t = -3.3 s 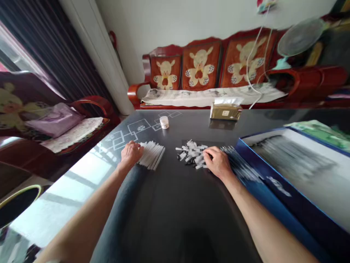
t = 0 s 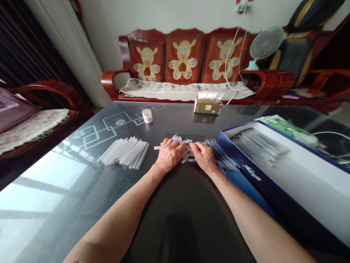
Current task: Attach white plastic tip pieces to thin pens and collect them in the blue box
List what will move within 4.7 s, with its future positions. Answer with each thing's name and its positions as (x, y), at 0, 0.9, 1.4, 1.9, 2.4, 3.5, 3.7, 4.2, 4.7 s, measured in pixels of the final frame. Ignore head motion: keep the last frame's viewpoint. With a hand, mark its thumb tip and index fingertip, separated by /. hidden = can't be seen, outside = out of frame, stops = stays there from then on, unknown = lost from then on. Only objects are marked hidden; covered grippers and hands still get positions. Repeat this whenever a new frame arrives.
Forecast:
thin white pen barrel: (170, 147) (167, 146) (168, 146) (168, 147) (168, 147) (168, 147) (168, 146) (162, 146) (164, 147)
left hand: (187, 149)/(185, 145) (183, 148)/(181, 147) (183, 148)/(180, 148) (183, 149)/(180, 148) (183, 149)/(180, 148) (183, 149)/(180, 149) (182, 148)/(179, 149) (178, 144)/(175, 145) (180, 146)/(177, 147)
right hand: (191, 144)/(189, 149) (188, 148)/(187, 144) (188, 150)/(188, 146) (188, 150)/(187, 147) (188, 150)/(187, 146) (188, 149)/(186, 147) (189, 149)/(187, 148) (186, 161)/(186, 155) (183, 153)/(184, 150)

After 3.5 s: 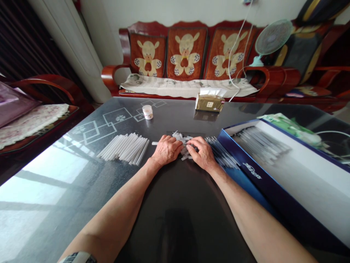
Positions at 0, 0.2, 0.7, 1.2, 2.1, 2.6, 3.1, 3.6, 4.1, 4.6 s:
thin white pen barrel: (168, 144) (168, 143) (162, 143) (164, 144) (163, 141) (162, 140) (156, 141) (158, 140) (166, 139) (169, 133)
thin pen refill: hidden hidden hidden hidden (186, 144) (215, 148) hidden hidden hidden hidden
small black pen piece: hidden hidden hidden hidden (192, 128) (192, 128) (191, 124) (187, 135) hidden hidden
left hand: (183, 146)/(180, 146) (183, 146)/(180, 146) (178, 141)/(175, 142) (180, 144)/(178, 144) (182, 144)/(179, 143) (178, 141)/(178, 138) (172, 136)/(171, 133) (172, 137)/(173, 132) (181, 142)/(183, 139) (168, 129)/(171, 134)
right hand: (188, 146)/(187, 144) (189, 147)/(188, 145) (186, 158)/(186, 152) (184, 150)/(185, 148) (187, 146)/(184, 141) (216, 147)/(215, 148) (194, 128)/(189, 125) (190, 136)/(186, 136) (184, 141)/(182, 137) (185, 141)/(186, 141)

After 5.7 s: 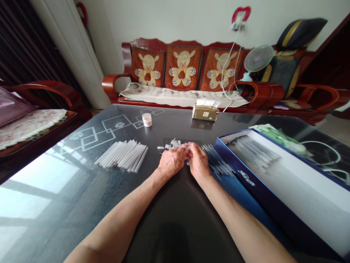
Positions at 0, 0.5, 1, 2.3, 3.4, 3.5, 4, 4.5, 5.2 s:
thin white pen barrel: (172, 148) (171, 148) (164, 145) (101, 145) hidden hidden hidden hidden hidden
left hand: (186, 152)/(184, 153) (187, 148)/(185, 159) (168, 141)/(167, 146) (106, 145)/(107, 146) (161, 142)/(160, 144) (161, 142)/(159, 143) (163, 142)/(161, 143) (163, 143)/(162, 144) (182, 155)/(182, 146)
right hand: (192, 142)/(190, 144) (202, 139)/(198, 140) (188, 151)/(185, 148) (187, 151)/(186, 148) (189, 149)/(185, 149) (188, 150)/(185, 149) (246, 143)/(242, 143) (239, 139)/(240, 145) (191, 143)/(192, 143)

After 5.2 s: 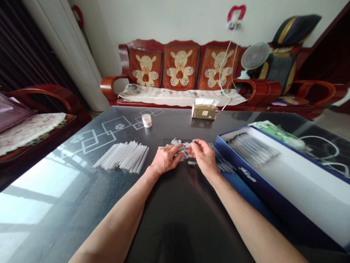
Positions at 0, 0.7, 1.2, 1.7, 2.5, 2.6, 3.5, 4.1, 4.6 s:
thin white pen barrel: (174, 147) (167, 150) (166, 150) (166, 150) (166, 150) (166, 150) (166, 150) (166, 150) (162, 152)
left hand: (183, 154)/(183, 145) (183, 152)/(181, 150) (181, 152)/(179, 150) (181, 152)/(179, 151) (181, 153)/(178, 151) (181, 153)/(178, 151) (181, 153)/(178, 151) (181, 153)/(178, 152) (178, 150)/(174, 154)
right hand: (191, 142)/(192, 142) (186, 148)/(184, 153) (184, 152)/(182, 149) (185, 152)/(183, 151) (185, 150)/(184, 151) (185, 151)/(184, 151) (185, 151)/(183, 151) (185, 151)/(183, 151) (188, 151)/(186, 150)

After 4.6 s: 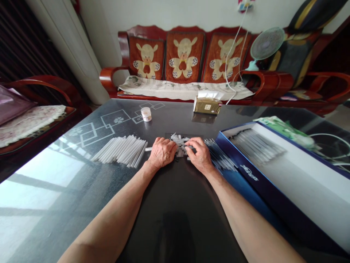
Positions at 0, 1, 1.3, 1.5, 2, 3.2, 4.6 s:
thin white pen barrel: (161, 148) (157, 146) (160, 146) (161, 146) (164, 143) (173, 144) (173, 145)
thin pen refill: hidden (195, 140) (183, 145) (189, 147) (211, 150) hidden hidden
left hand: (177, 146)/(173, 149) (177, 144)/(174, 146) (180, 148)/(177, 148) (178, 148)/(179, 143) (175, 144)/(180, 139) (184, 148)/(182, 149) (190, 147)/(187, 157)
right hand: (188, 147)/(185, 146) (199, 140)/(198, 140) (183, 149)/(178, 144) (190, 148)/(185, 148) (208, 148)/(205, 143) (191, 139)/(191, 138) (191, 138)/(190, 138)

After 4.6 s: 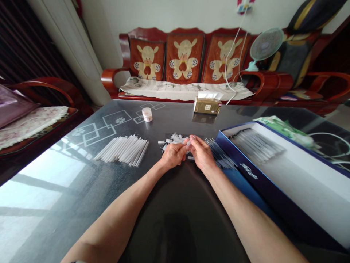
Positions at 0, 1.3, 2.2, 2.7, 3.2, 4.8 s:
thin white pen barrel: (173, 144) (171, 143) (158, 136) (104, 142) hidden hidden
translucent white pen tip piece: (188, 145) (197, 138) hidden hidden hidden hidden
left hand: (190, 147)/(187, 156) (183, 139)/(186, 146) (162, 134)/(163, 131) (110, 141)/(111, 140) (123, 136)/(122, 132) (165, 135)/(164, 133)
right hand: (191, 137)/(191, 137) (197, 137)/(195, 135) (189, 147)/(188, 143) (188, 147)/(188, 145) (189, 146)/(187, 144) (232, 146)/(235, 148)

